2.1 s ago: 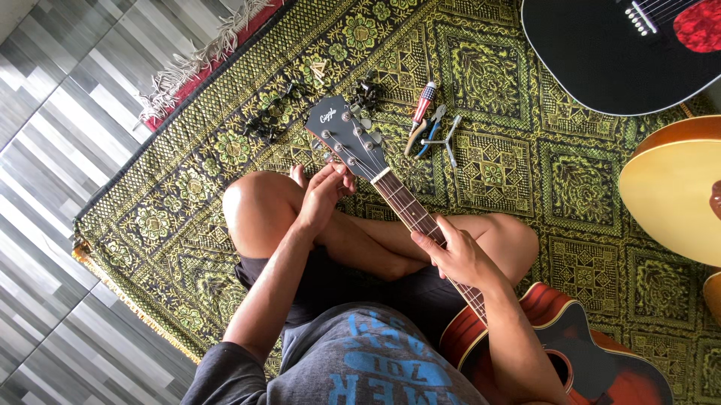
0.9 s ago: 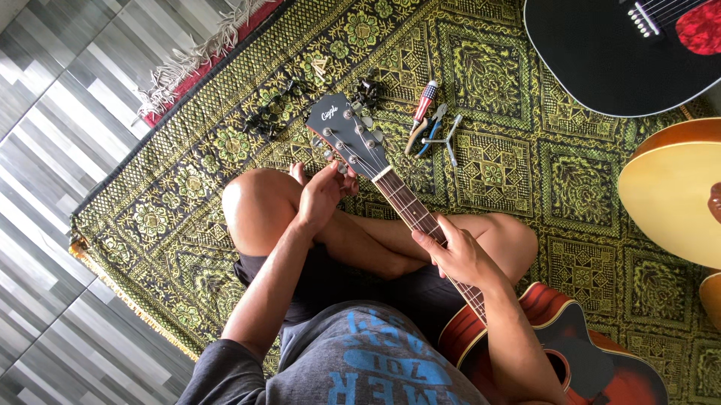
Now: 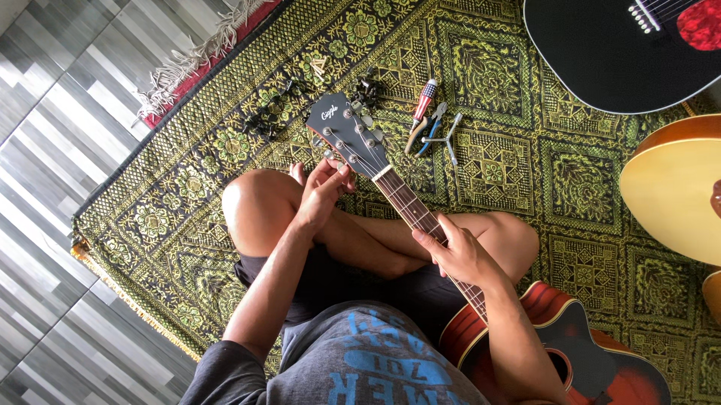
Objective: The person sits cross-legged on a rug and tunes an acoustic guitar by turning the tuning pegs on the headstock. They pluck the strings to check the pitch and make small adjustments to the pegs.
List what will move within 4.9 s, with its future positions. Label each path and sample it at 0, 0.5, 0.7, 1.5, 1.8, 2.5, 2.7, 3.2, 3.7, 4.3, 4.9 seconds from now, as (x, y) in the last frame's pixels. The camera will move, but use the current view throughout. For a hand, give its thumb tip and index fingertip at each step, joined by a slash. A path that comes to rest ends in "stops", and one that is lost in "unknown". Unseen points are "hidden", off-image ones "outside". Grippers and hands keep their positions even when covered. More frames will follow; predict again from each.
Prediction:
left hand: (344, 167)/(343, 169) (332, 159)/(354, 172) (334, 159)/(353, 174) (334, 161)/(350, 173) (333, 159)/(352, 173) (334, 161)/(349, 169) (335, 161)/(349, 169) (337, 162)/(348, 168) (343, 167)/(346, 165) (346, 171)/(342, 168) (342, 165)/(344, 169)

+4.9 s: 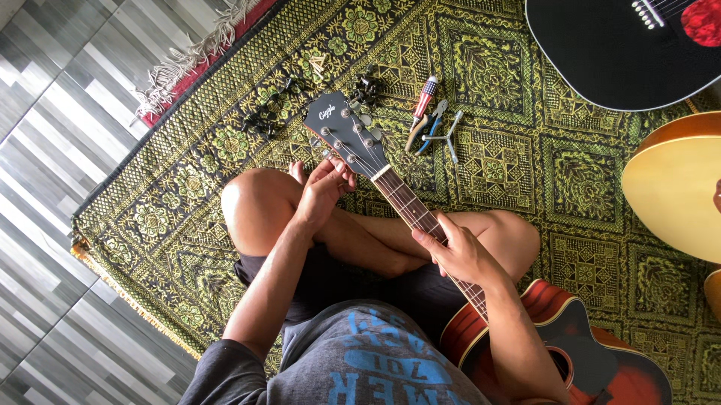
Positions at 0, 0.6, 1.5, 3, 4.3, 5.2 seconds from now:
red sunburst acoustic guitar: (479, 301) (478, 303) (478, 306) (478, 309) (483, 315) (484, 316)
left hand: (342, 164)/(344, 168) (338, 162)/(344, 168) (343, 166)/(344, 170) (348, 174)/(356, 173) (350, 178)/(337, 166) (351, 194)/(351, 190)
right hand: (414, 234)/(434, 218) (414, 234)/(433, 219) (415, 237)/(436, 219) (412, 242)/(437, 217) (454, 281)/(453, 275) (441, 265)/(441, 242)

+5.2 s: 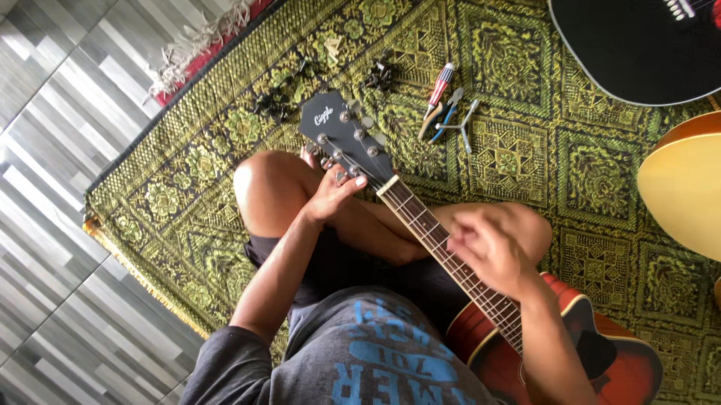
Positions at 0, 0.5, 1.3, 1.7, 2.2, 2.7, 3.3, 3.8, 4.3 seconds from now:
red sunburst acoustic guitar: (491, 306) (475, 304) (464, 302) stops
right hand: (451, 252)/(452, 230) (377, 172)/(378, 163) (374, 155)/(374, 152) (380, 152)/(380, 150) (377, 162)/(376, 157) (383, 150)/(380, 147) (385, 162)/(376, 161) (374, 165)/(372, 155) (370, 164)/(368, 161)

